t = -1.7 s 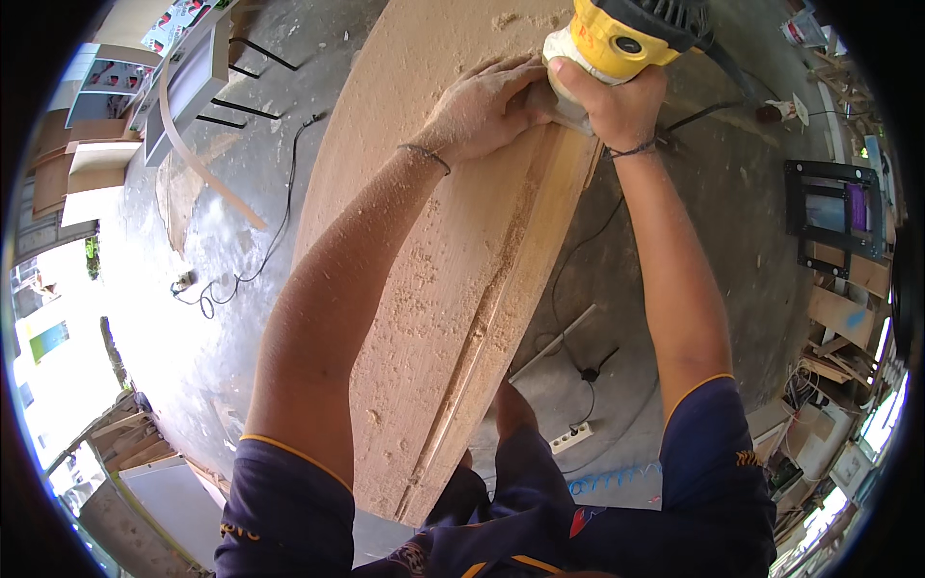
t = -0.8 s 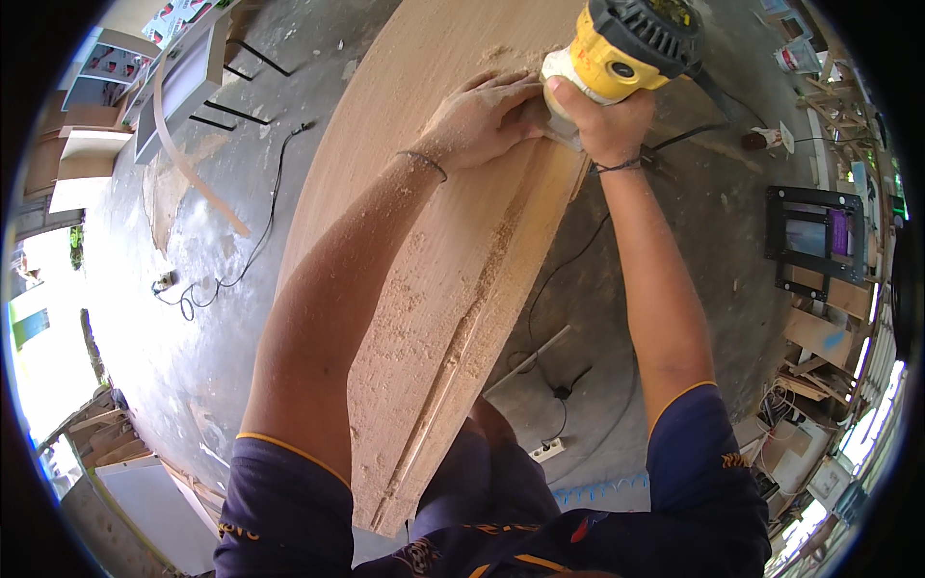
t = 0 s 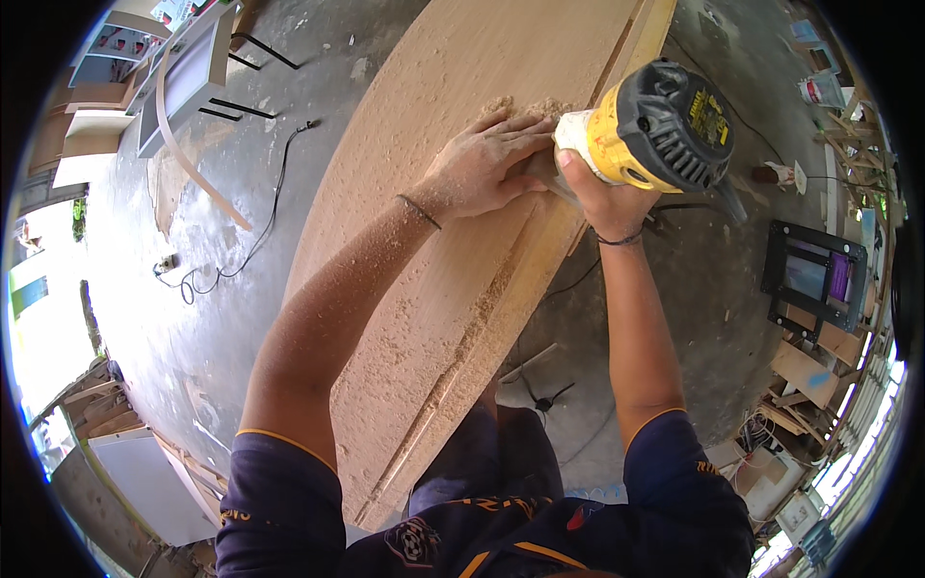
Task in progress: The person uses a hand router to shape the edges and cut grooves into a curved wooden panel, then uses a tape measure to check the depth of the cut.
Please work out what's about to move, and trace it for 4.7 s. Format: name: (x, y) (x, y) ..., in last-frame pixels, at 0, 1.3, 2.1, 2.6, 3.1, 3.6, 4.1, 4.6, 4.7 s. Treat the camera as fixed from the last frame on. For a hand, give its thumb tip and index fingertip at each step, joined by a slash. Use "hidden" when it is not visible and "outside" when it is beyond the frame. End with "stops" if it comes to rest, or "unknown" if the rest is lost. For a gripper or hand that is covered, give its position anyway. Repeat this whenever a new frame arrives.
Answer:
yellow and black hand router: (639, 136) (656, 105) (663, 91) (668, 72) (675, 54) (681, 28) (680, 17) outside outside
left hand: (541, 185)/(556, 132) (551, 155)/(569, 106) (561, 137)/(578, 88) (571, 117)/(585, 71) (584, 95)/(599, 53) unknown
right hand: (565, 154)/(598, 115) (580, 120)/(611, 87) (595, 98)/(629, 63) (604, 78)/(631, 49) (614, 52)/(640, 35) (623, 31)/(648, 16) (632, 14)/outside outside outside

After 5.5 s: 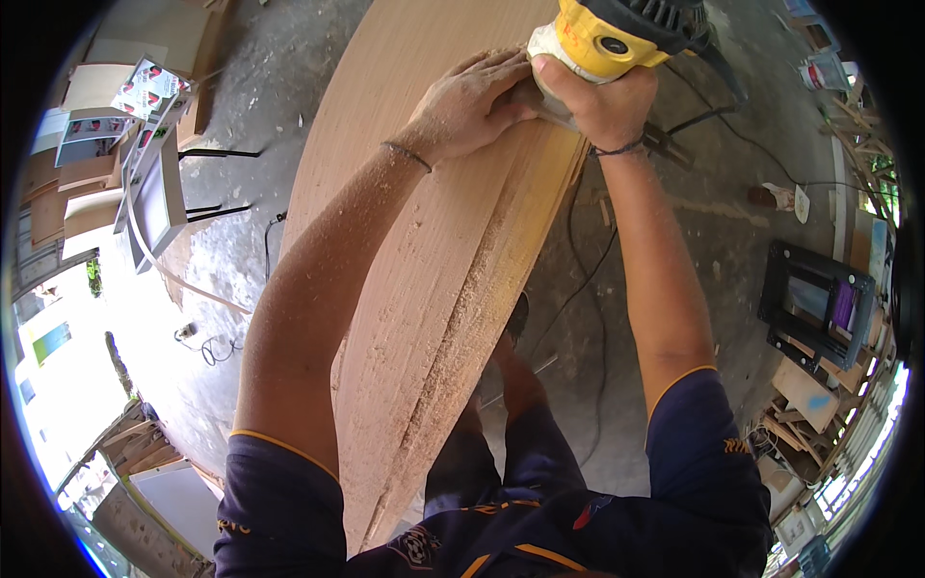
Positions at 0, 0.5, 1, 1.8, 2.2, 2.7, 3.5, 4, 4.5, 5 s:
yellow and black hand router: (610, 38) (615, 16) outside outside outside outside outside outside outside outside
left hand: (527, 112)/(538, 64) (537, 93)/(542, 47) (548, 73)/(552, 30) (566, 26)/outside (571, 18)/outside (576, 9)/outside outside outside outside outside
right hand: (542, 62)/(566, 34) (551, 39)/(575, 13) (562, 21)/outside outside outside outside outside outside outside outside

